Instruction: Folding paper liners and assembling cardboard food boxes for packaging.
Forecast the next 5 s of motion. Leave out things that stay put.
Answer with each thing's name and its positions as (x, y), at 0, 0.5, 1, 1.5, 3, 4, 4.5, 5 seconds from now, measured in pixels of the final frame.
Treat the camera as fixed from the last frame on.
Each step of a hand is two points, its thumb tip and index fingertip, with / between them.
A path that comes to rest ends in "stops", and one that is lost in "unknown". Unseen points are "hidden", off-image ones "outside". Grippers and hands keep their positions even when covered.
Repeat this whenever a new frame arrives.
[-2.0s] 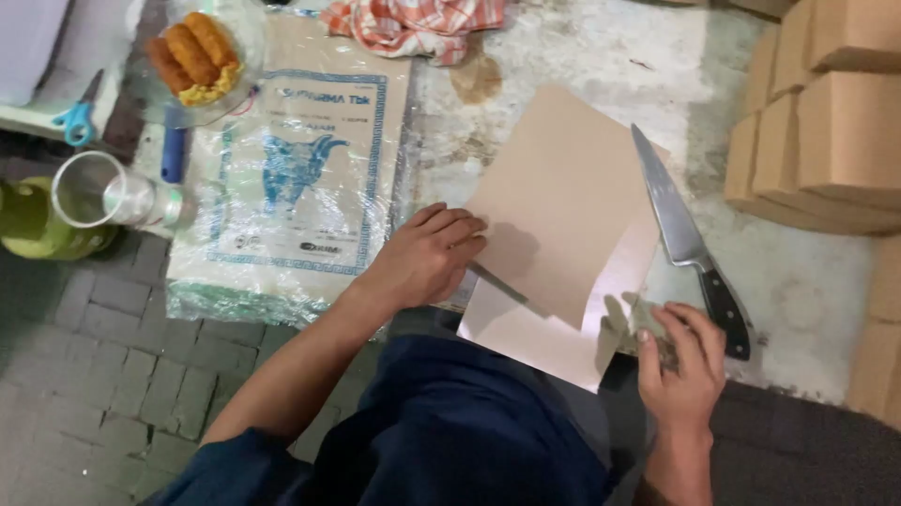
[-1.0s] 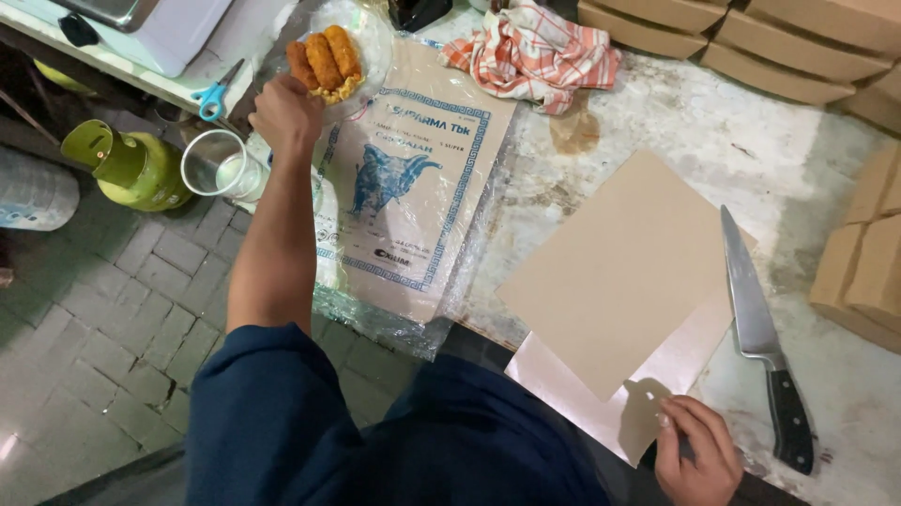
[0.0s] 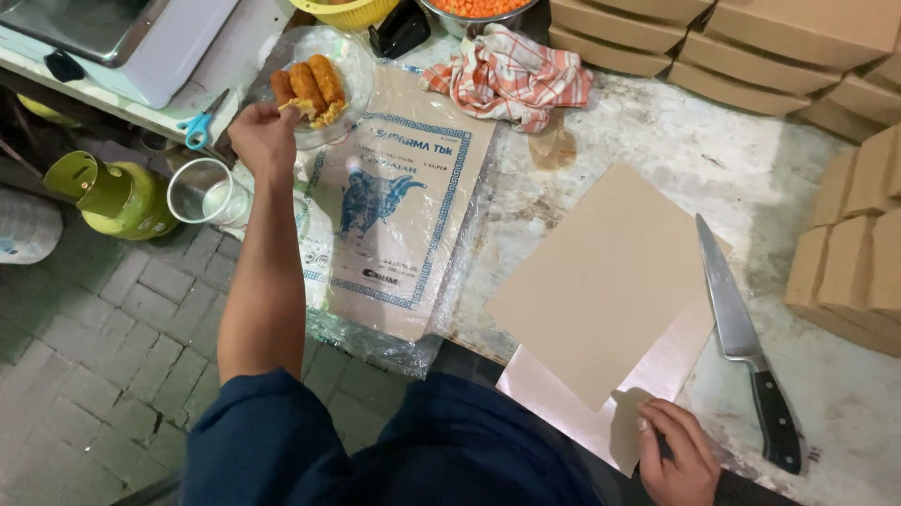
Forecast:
chef's knife with black handle: (743, 346) (743, 346) (743, 346) (743, 346) (732, 334) (761, 387) (771, 382) (771, 382)
small yellow fried snack piece: (300, 108) (367, 91) hidden hidden hidden hidden hidden hidden
left hand: (293, 110)/(285, 116) (364, 105)/(360, 109) (685, 465)/(758, 450) (834, 409)/(874, 417) (408, 378)/(403, 389) (521, 377)/(528, 316) (518, 361)/(526, 360) (564, 356)/(561, 354)

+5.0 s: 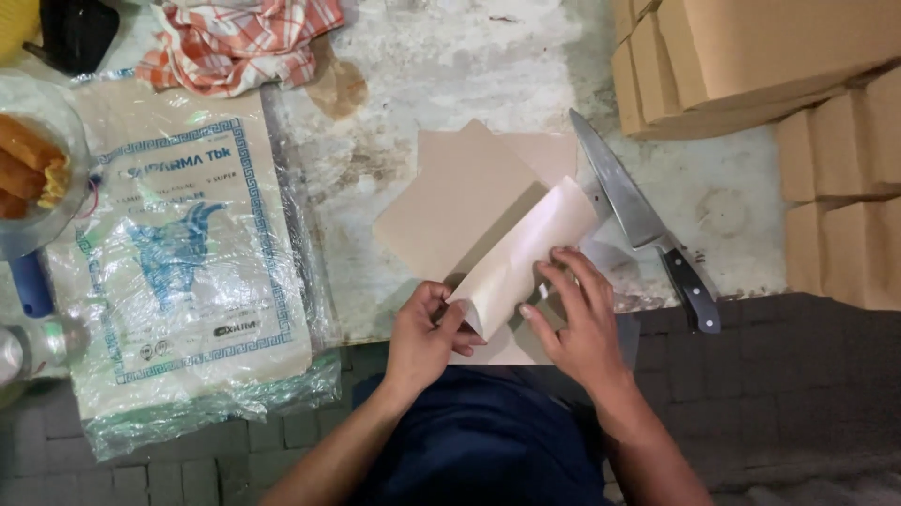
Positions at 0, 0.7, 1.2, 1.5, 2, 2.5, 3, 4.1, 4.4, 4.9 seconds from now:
brown wrapping paper sheet: (472, 218) (475, 199) (438, 254) (468, 262) (466, 251) (479, 241) (497, 233) (486, 253) (496, 214) (498, 239)
glossy brown paper sheet: (528, 162) (528, 162) (460, 176) (464, 174) (462, 169) (462, 169) (462, 169) (420, 153) (430, 159) (430, 159)
left hand: (460, 305)/(458, 303) (451, 272)/(433, 220) (454, 293)/(435, 244) (483, 261)/(493, 219) (485, 260)/(497, 221) (492, 281)/(499, 223) (492, 280)/(499, 219) (516, 188)/(527, 148) (515, 192)/(529, 151) (512, 202)/(519, 148)
right hand: (520, 306)/(539, 265) (518, 296)/(527, 260) (519, 295)/(514, 264) (519, 294)/(514, 262) (519, 298)/(512, 266) (512, 301)/(519, 254) (510, 298)/(531, 222) (509, 264)/(527, 210) (513, 292)/(527, 234) (648, 300)/(694, 266)

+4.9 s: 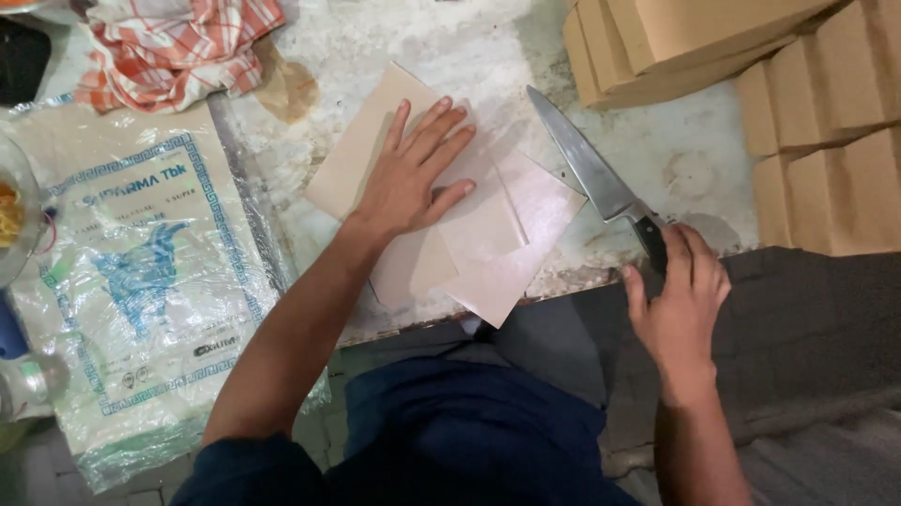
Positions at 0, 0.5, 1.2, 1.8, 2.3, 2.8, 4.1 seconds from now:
chef's knife with black handle: (615, 198) (633, 258) (564, 361) (523, 295) (549, 300) (562, 348) (584, 336)
brown wrapping paper sheet: (443, 228) (438, 178) (466, 200) (455, 211) (452, 201) (455, 230) (442, 245)
left hand: (477, 185)/(477, 129) (496, 268)/(488, 203) (509, 283)/(499, 269) (527, 242)/(514, 177) (525, 241)/(513, 172) (531, 277)/(526, 203) (512, 235)/(519, 188)
right hand: (625, 268)/(666, 229) (648, 315)/(654, 277) (577, 404)/(566, 377) (532, 340)/(523, 332) (556, 349)/(559, 356) (562, 390)/(548, 384) (579, 381)/(574, 387)

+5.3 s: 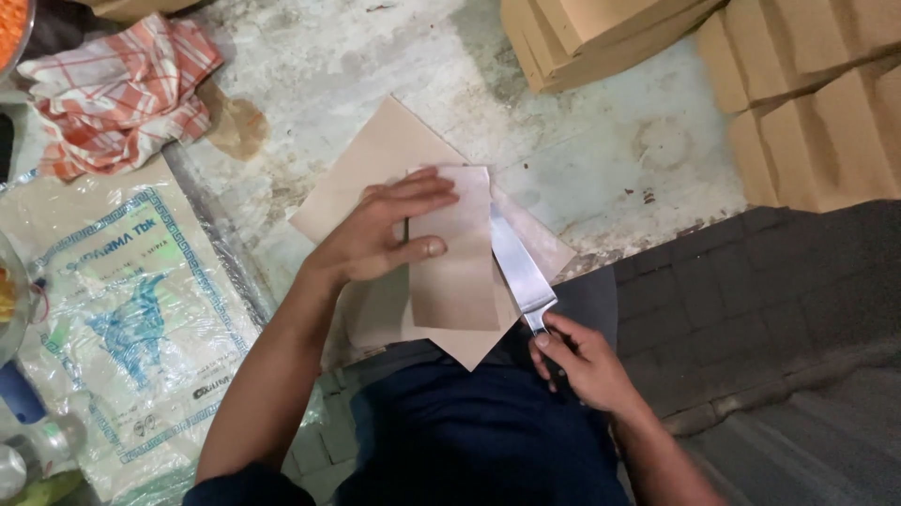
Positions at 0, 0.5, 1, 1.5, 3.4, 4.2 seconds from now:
chef's knife with black handle: (532, 291) (520, 274) (552, 279) (602, 259) (537, 198) (537, 198)
narrow paper liner: (452, 250) (455, 254) (454, 257) (447, 257) (379, 196) (379, 196)
left hand: (442, 245)/(457, 198) (484, 235)/(485, 184) (480, 233)/(484, 182) (467, 283)/(431, 201) (577, 75)/outside outside
right hand: (536, 336)/(521, 335) (522, 326)/(515, 324) (544, 325)/(534, 314) (607, 327)/(614, 285) outside (560, 364)/(545, 346)

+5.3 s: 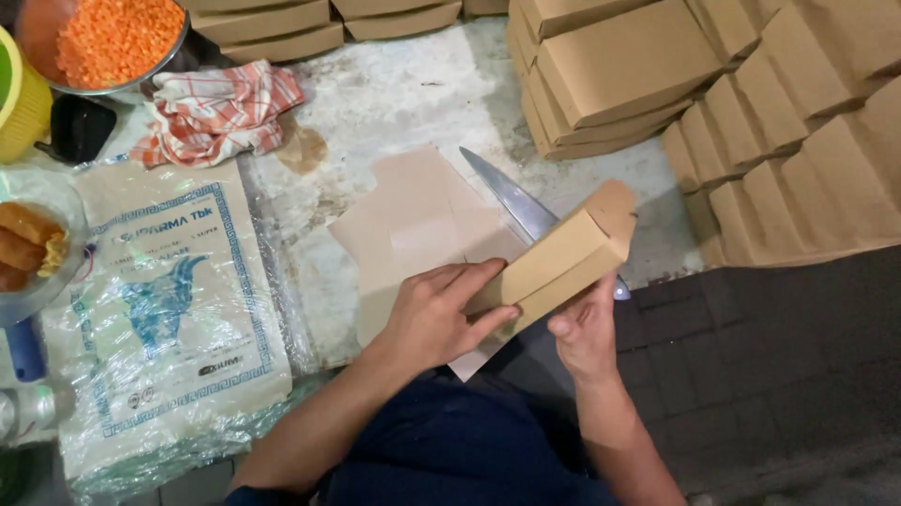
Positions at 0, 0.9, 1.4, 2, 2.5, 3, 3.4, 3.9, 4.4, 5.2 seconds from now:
narrow paper liner: (420, 211) (420, 211) (411, 215) (369, 182) (498, 272) (474, 274) (462, 271) (461, 266) (455, 270) (457, 279)
kraft cardboard food box: (556, 264) (601, 266) (573, 263) (474, 261) (438, 216) (440, 231) (440, 234) (440, 228) (442, 226) (452, 234)
left hand: (517, 313)/(512, 264) (453, 260)/(462, 250) (435, 277)/(432, 268) (281, 228)/(269, 225) (434, 309)/(437, 308) (424, 318)/(429, 313) (422, 319)/(421, 314) (430, 312)/(426, 308) (461, 357)/(441, 320) (459, 328)/(417, 308)
right hand: (551, 313)/(596, 242) (625, 316)/(615, 250) (641, 322)/(615, 278) (502, 329)/(514, 296) (568, 324)/(603, 288) (533, 280)/(535, 266) (523, 270)/(525, 262) (510, 275)/(521, 267) (499, 285)/(510, 275) (499, 284)/(517, 268)

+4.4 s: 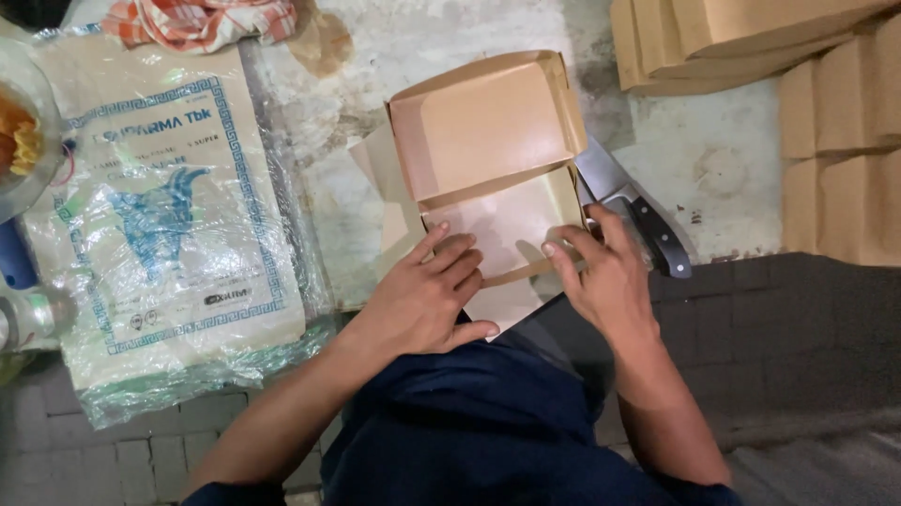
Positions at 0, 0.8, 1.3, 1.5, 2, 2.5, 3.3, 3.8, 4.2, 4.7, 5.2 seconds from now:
kraft cardboard food box: (493, 169) (501, 178) (505, 173) (506, 174) (512, 169) (515, 178) (515, 193) (515, 178) (511, 178) (514, 174) (514, 190)
left hand: (497, 328)/(478, 281) (495, 290)/(449, 260) (504, 295)/(465, 233) (506, 299)/(479, 232) (472, 252)/(451, 208) (417, 176)/(407, 108) (444, 253)/(462, 228) (484, 270)/(473, 234) (491, 275)/(474, 242) stops
right hand: (548, 247)/(561, 236) (546, 244)/(570, 228) (542, 249)/(566, 231) (539, 256)/(557, 227) (535, 258)/(566, 210) (562, 269)/(599, 199) (527, 263)/(572, 242) (522, 265)/(526, 252) (528, 263)/(523, 255) (530, 265)/(522, 257) (522, 296)/(544, 250)

